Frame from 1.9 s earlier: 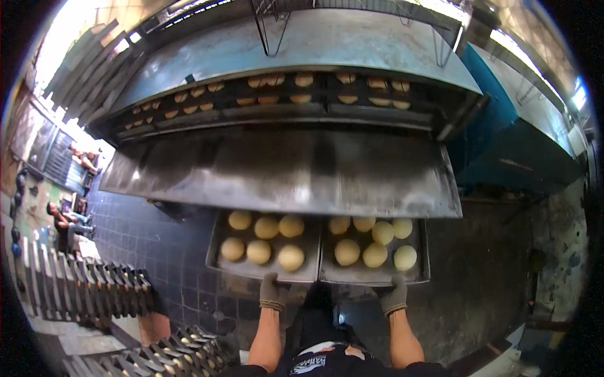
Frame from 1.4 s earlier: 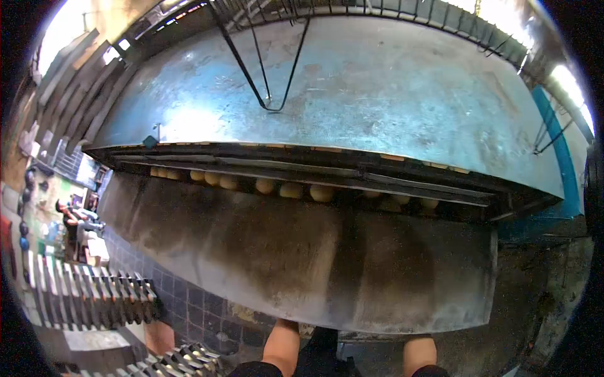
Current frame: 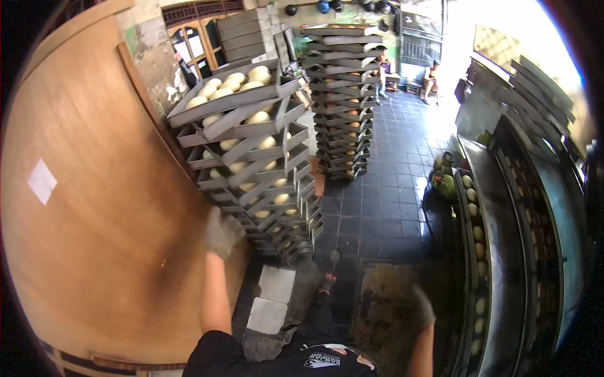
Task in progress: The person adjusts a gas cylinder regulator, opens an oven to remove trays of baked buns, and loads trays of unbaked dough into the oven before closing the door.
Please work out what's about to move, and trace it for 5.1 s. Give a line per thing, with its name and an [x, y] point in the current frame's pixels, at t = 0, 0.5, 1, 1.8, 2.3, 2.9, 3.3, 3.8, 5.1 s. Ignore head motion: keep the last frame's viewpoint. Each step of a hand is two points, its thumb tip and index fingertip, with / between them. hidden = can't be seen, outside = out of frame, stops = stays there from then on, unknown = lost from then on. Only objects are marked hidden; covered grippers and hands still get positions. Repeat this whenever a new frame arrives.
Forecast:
metal tray of nine dough balls: [229, 92] [229, 92] [237, 99] [425, 126] [514, 273] [527, 304] [547, 288] [548, 233] [518, 154]
metal tray of nine dough balls: [247, 124] [247, 124] [254, 136] [466, 203] outside [448, 366] outside stops
metal tray of nine dough balls: [247, 147] [247, 147] [262, 150] hidden hidden [469, 296] outside stops
metal tray of nine dough balls: [251, 168] [251, 168] [276, 161] hidden hidden hidden hidden hidden hidden
left hand: [214, 208]/[229, 213] [211, 143]/[222, 145] [229, 158]/[232, 158] [347, 182]/[351, 179] [437, 252]/[440, 254] [495, 256]/[493, 258] [518, 265]/[519, 256] [515, 192]/[518, 196] [439, 140]/[437, 141]
right hand: [417, 286]/[402, 288] [303, 105]/[303, 102] [297, 113]/[296, 111] [470, 202]/[467, 198] [469, 352]/[475, 347] [459, 365]/[462, 364] unknown

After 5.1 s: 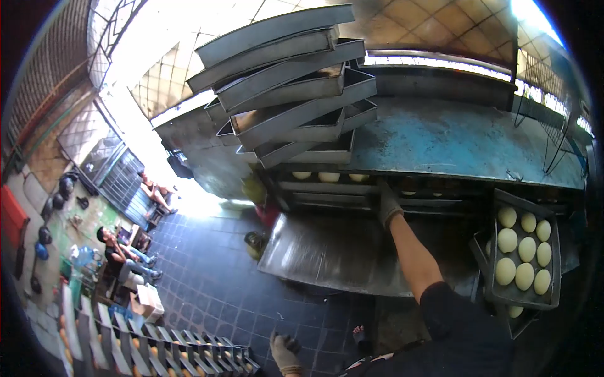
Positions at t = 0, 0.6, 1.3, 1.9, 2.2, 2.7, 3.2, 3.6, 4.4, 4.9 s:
metal tray of nine dough balls: [524, 250] [524, 250] [514, 252] [443, 198] [431, 188] hidden hidden hidden hidden hidden
metal tray of nine dough balls: [514, 316] [514, 316] [514, 316] [514, 316] [514, 316] [514, 316] [526, 261] [536, 259] [518, 197] [508, 191]
metal tray of nine dough balls: hidden hidden hidden [485, 298] [485, 298] [485, 298] [485, 298] [485, 298] [485, 298] [510, 272]
left hand: [279, 337]/[273, 331] [484, 303]/[477, 275] [468, 297]/[463, 287] [391, 209]/[389, 207] [386, 195]/[381, 199] [437, 222]/[430, 221] [485, 236]/[481, 240] [492, 269]/[489, 249] [513, 213]/[496, 209] [468, 304]/[462, 302]
right hand: [378, 179]/[375, 181] [540, 297]/[552, 277] [548, 293]/[544, 284] [498, 216]/[493, 210] [486, 197]/[484, 191] [495, 199]/[503, 194] [517, 331]/[516, 333] [543, 323]/[545, 316] [543, 209]/[543, 201] [528, 188]/[529, 184]

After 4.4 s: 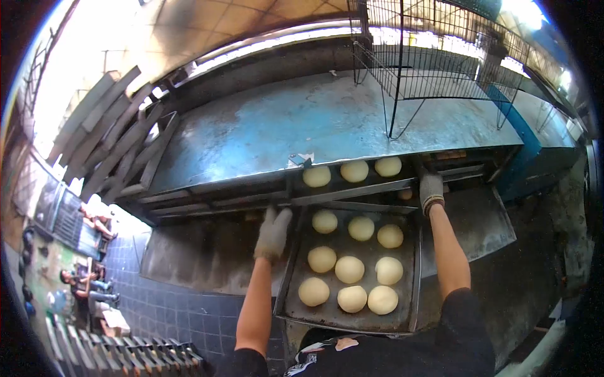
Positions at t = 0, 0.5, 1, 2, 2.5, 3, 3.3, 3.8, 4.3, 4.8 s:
metal tray of nine dough balls: [354, 175] [344, 166] hidden hidden hidden hidden hidden hidden hidden hidden
metal tray of nine dough balls: [350, 267] [349, 269] [378, 283] [471, 176] [431, 161] hidden hidden hidden hidden hidden
wide blue oven door with top latch: [241, 254] [241, 254] [241, 254] [241, 254] [241, 254] [241, 254] [321, 251] [293, 207] [303, 198] [270, 208]
left hand: [289, 212]/[278, 205] [279, 305]/[280, 301] [324, 346]/[322, 331] [454, 222]/[431, 213] [422, 294]/[403, 292] [362, 373]/[350, 371] outside [282, 373]/[273, 367] [230, 309]/[227, 304] [222, 274]/[230, 273]
right hand: [419, 179]/[419, 169] [400, 155]/[402, 149] [448, 300]/[448, 284] [515, 190]/[508, 180] [479, 147]/[477, 147] [438, 246]/[436, 220] [391, 284]/[373, 276] [390, 222]/[373, 207] [288, 178]/[295, 140] [270, 158]/[269, 146]

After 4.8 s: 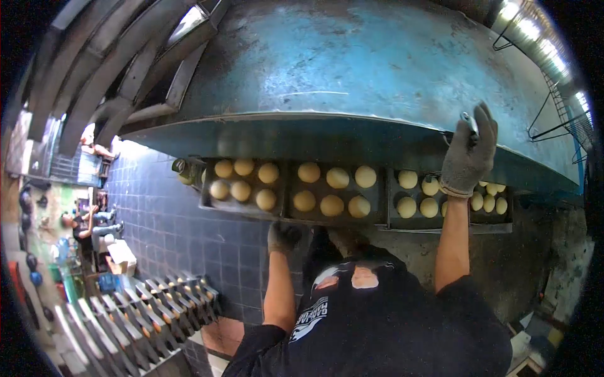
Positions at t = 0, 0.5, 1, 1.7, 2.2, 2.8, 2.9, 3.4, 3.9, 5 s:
metal tray of nine dough balls: [417, 196] [417, 196] [427, 211] hidden hidden hidden hidden hidden hidden hidden
metal tray of ten dough balls: [489, 201] [488, 203] [483, 214] hidden hidden hidden hidden hidden hidden hidden
metal tray of dough balls: [242, 183] [242, 171] hidden hidden hidden hidden hidden hidden hidden hidden
wide blue oven door with top latch: [349, 141] [388, 166] stops
wide blue oven door with handle: [344, 226] [344, 226] [344, 226] [418, 233] [399, 213] [398, 188] [401, 176] stops
left hand: [277, 222]/[286, 219] [295, 182]/[294, 167] [306, 182]/[311, 184] [345, 220]/[348, 218] [362, 210]/[357, 202] [351, 208]/[350, 203] [335, 216]/[334, 214] [309, 285]/[311, 289] [358, 322]/[358, 315] outside
right hand: [463, 120]/[475, 107] [465, 182]/[482, 179] [468, 222]/[462, 220] [473, 195]/[466, 192] [430, 193]/[421, 192] [424, 205]/[426, 197] [422, 217]/[424, 208] [415, 242]/[417, 237] [429, 288]/[431, 285] [442, 356]/[444, 349]

